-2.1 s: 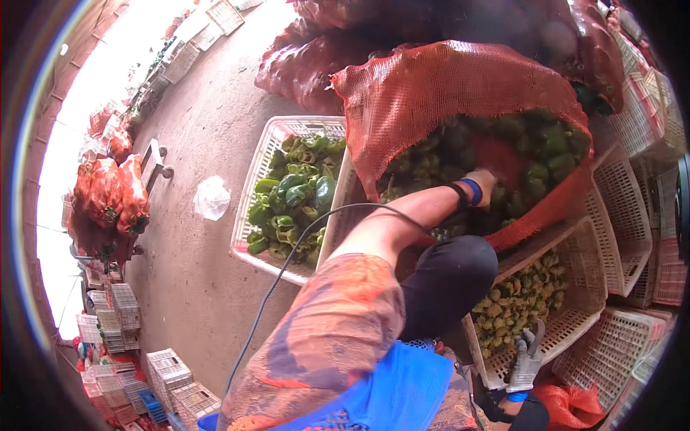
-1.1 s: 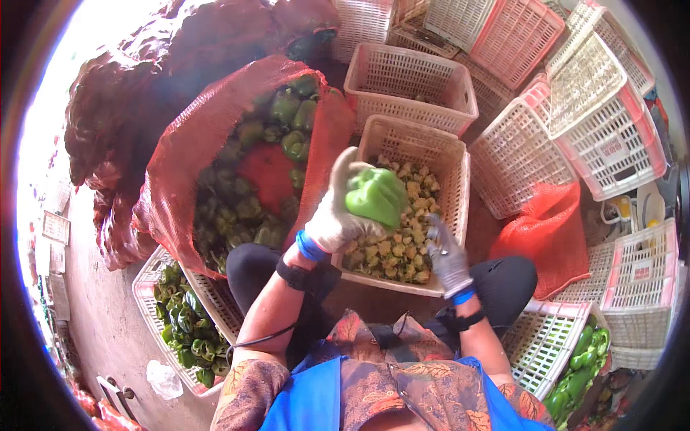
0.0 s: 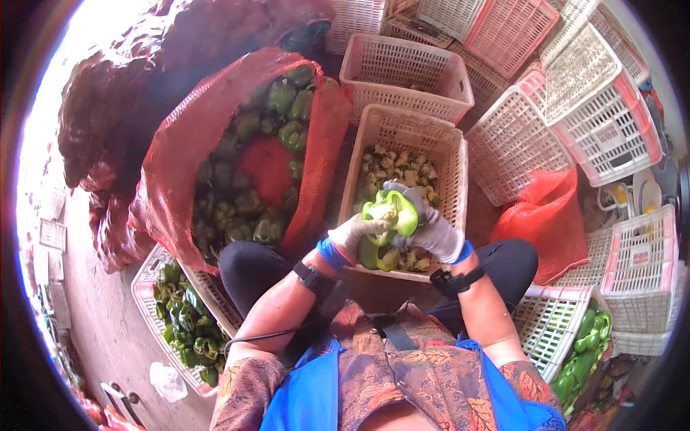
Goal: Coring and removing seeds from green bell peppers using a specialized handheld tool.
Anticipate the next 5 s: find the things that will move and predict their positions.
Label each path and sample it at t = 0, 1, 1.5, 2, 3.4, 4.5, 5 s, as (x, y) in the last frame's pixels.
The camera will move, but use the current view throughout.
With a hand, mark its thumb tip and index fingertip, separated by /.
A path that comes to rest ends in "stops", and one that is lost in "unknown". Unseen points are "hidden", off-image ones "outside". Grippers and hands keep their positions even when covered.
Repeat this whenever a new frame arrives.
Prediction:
curved coring knife: hidden (398, 235) (396, 210) (423, 193) (408, 202) (421, 178) (454, 215)
green bell pepper: (388, 221) (385, 257) (382, 261) (137, 285) hidden hidden hidden
green bell pepper: hidden hidden hidden hidden (385, 191) (383, 187) (216, 219)
left hand: (387, 221)/(403, 213) (392, 250)/(409, 238) (393, 232)/(400, 236) (158, 300)/(140, 288) (379, 223)/(382, 188) (385, 195)/(372, 173) (197, 216)/(203, 197)
right hand: (399, 239)/(400, 184) (396, 240)/(392, 227) (393, 224)/(386, 202) (401, 217)/(396, 186) (420, 228)/(423, 179) (389, 197)/(402, 174) (441, 202)/(429, 187)

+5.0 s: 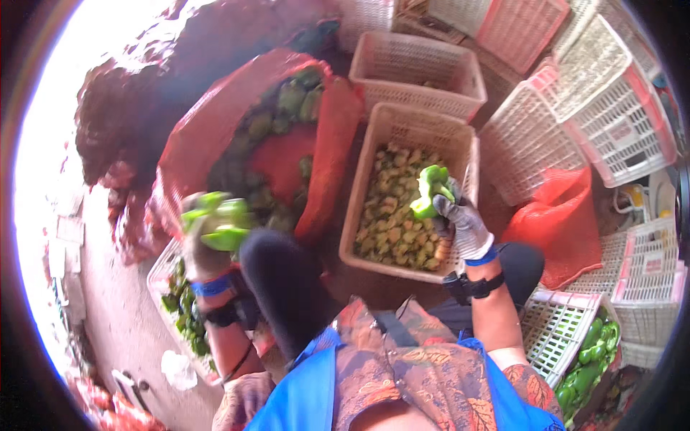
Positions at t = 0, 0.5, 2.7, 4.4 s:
curved coring knife: (453, 215) (403, 225) (391, 195) (414, 201)
green bell pepper: (219, 221) (381, 244) (230, 246) hidden
left hand: (200, 218)/(207, 200) (375, 230)/(376, 241) (228, 258)/(233, 244) (397, 212)/(388, 171)
right hand: (439, 202)/(429, 186) (377, 269)/(381, 239) (363, 238)/(357, 192) (421, 227)/(420, 204)

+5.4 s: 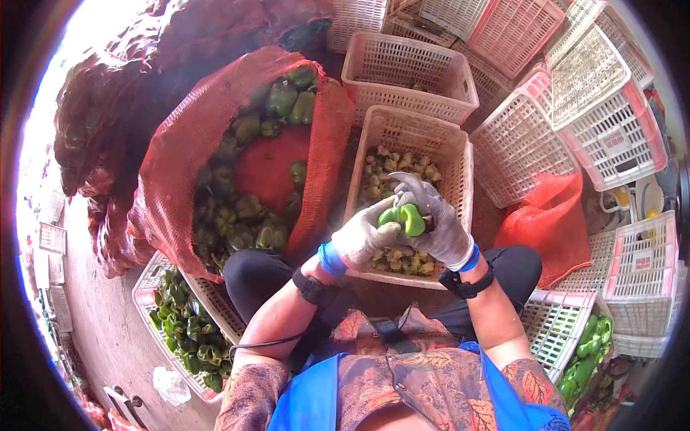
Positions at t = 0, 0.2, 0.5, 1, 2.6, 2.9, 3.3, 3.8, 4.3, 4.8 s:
curved coring knife: (408, 185) (446, 177) (455, 178) hidden (449, 178) (459, 201) (425, 214) (424, 206) (442, 216) (461, 206)
small green bell pepper: (402, 219) (411, 212) (393, 214) (392, 215) (151, 263) hidden hidden hidden hidden hidden
green bell pepper: (299, 172) (299, 172) (299, 172) (299, 172) (299, 172) (299, 172) (329, 172) (378, 173) (377, 170) (400, 217)
left hand: (405, 223)/(411, 197) (408, 224)/(423, 191) (380, 216)/(401, 192) (385, 211)/(399, 203) (154, 268)/(159, 259) (186, 243)/(168, 241) (297, 184)/(302, 164) (399, 203)/(382, 143) (380, 185)/(366, 146) (400, 204)/(399, 190)
right hand: (395, 234)/(400, 190) (416, 216)/(419, 190) (464, 194)/(450, 180) (400, 230)/(402, 193) (438, 188)/(443, 177) (447, 214)/(450, 198) (424, 214)/(417, 206) (425, 233)/(439, 170) (426, 245)/(433, 208) (391, 238)/(391, 189)

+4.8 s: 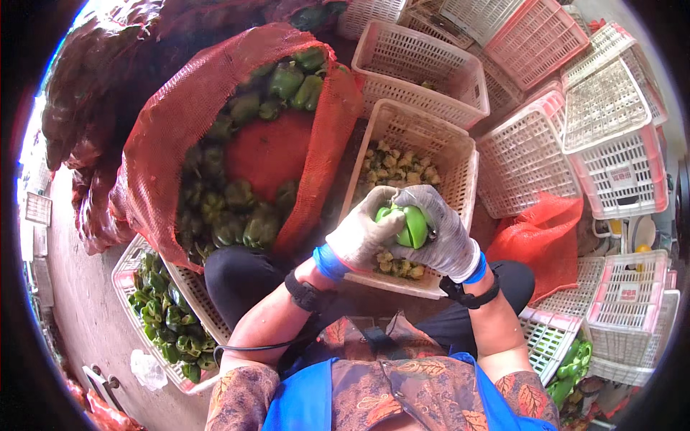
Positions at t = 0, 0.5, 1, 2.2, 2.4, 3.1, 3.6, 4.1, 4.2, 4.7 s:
curved coring knife: (468, 221) (497, 213) (442, 201) (421, 200) (453, 206) (437, 226) (465, 217) (452, 200) (449, 196) (415, 199)
green bell pepper: (402, 225) (447, 242) (414, 216) (405, 246) (416, 248) (423, 238) (411, 239) (176, 334) hidden hidden
left hand: (408, 215)/(406, 197) (408, 245)/(432, 211) (410, 217)/(419, 218) (417, 239)/(427, 214) (423, 243)/(427, 205) (148, 313)/(132, 288) (427, 262)/(401, 217) (182, 331)/(148, 326) (173, 315)/(141, 314) (149, 272)/(131, 267)
right hand: (394, 249)/(402, 198) (475, 252)/(472, 216) (410, 236)/(417, 191) (402, 233)/(404, 213) (415, 232)/(420, 213) (444, 227)/(416, 225) (439, 226)/(429, 204) (439, 212)/(441, 191) (437, 212)/(437, 192) (410, 216)/(408, 207)

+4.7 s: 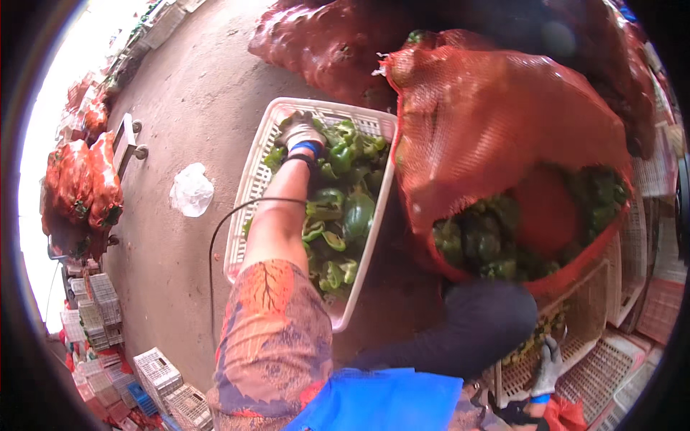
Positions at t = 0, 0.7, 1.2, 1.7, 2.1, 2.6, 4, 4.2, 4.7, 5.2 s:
curved coring knife: (558, 343) (542, 360) (528, 386) (535, 393) (536, 392) hidden hidden (578, 388) (579, 388) (581, 398)
large green bell pepper: hidden hidden hidden hidden hidden (590, 383) (562, 385) (559, 387) (550, 368) (549, 365)
left hand: (321, 138)/(305, 113) (384, 161)/(385, 140) (336, 263)/(332, 245) (356, 211)/(357, 197) (458, 235)/(479, 216) (560, 400)/(616, 368) (554, 404)/(573, 362) (548, 398)/(570, 363) (561, 368)/(570, 362) (555, 367)/(556, 361)
right hand: (546, 349)/(549, 340) (530, 370)/(530, 362) (521, 385)/(523, 377) (525, 390)/(535, 378) (537, 394)/(542, 376) (583, 401)/(593, 366) (546, 397)/(581, 381) (543, 399)/(577, 381) (578, 400)/(580, 381) (554, 399)/(583, 374)

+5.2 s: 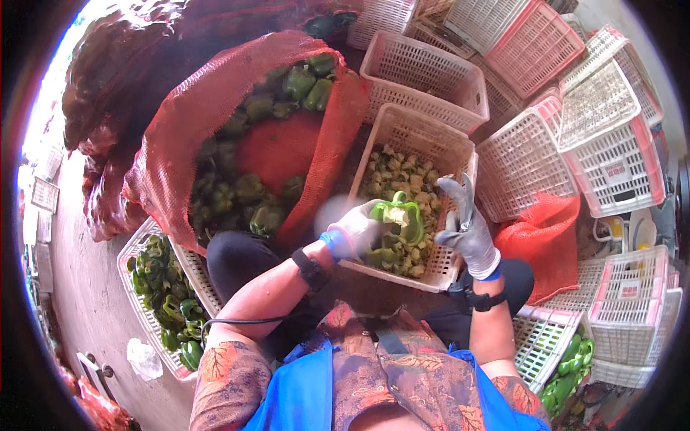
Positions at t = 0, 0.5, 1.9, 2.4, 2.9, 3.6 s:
curved coring knife: (467, 205) (392, 199) (421, 269) (423, 254) (463, 272) (430, 199)
large green bell pepper: (395, 226) (383, 244) hidden hidden hidden hidden
green bell pepper: hidden hidden hidden hidden (294, 115) (393, 160)
left hand: (398, 222)/(402, 215) (378, 245)/(391, 233) (232, 208)/(242, 191) (246, 206)/(256, 184) (256, 141)/(251, 120) (395, 178)/(382, 135)
right hand: (428, 242)/(433, 192) (394, 232)/(384, 209) (415, 282)/(396, 269) (419, 262)/(409, 253) (449, 263)/(444, 242) (434, 209)/(440, 170)

